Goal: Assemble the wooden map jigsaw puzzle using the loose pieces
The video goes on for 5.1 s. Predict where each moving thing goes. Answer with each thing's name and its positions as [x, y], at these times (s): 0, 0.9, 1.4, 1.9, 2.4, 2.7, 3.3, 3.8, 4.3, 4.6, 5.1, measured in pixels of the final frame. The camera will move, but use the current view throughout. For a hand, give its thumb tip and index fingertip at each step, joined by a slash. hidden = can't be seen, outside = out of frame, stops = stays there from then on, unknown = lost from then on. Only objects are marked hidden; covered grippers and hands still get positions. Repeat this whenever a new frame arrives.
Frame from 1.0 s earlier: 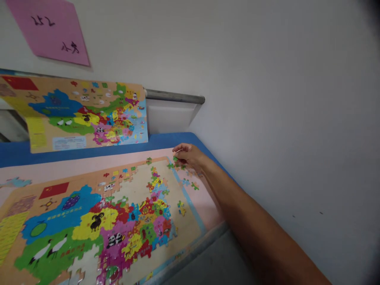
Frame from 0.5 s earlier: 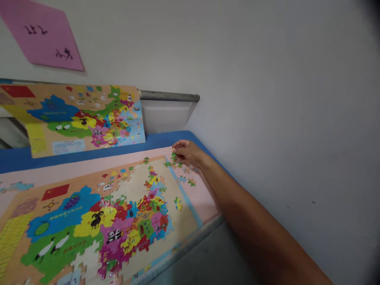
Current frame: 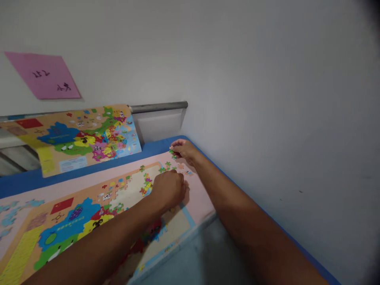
green jigsaw piece: [173, 153] [174, 153] [173, 152] [169, 152] [69, 237] [67, 254] [65, 261] [66, 262] [68, 260] [65, 263] [65, 267]
green and orange jigsaw piece: [185, 186] [185, 186] [187, 189] [145, 207] [45, 251] [59, 256] [59, 265] [62, 264] [61, 265] [59, 266] [65, 266]
left hand: [182, 181]/[179, 185] [173, 186]/[173, 186] [184, 190]/[180, 192] [165, 192]/[165, 187] [21, 261]/[25, 261] [38, 262]/[39, 264] [39, 272]/[38, 274] [43, 270]/[42, 270] [38, 268]/[38, 270] [33, 273]/[38, 271] [38, 274]/[46, 270]
right hand: [168, 148]/[172, 146] [168, 147]/[171, 145] [167, 148]/[172, 145] [164, 148]/[169, 146] [63, 235]/[80, 225] [62, 247]/[76, 234] [57, 257]/[73, 239] [61, 255]/[73, 240] [63, 256]/[75, 239] [56, 260]/[75, 240] [60, 263]/[71, 247]

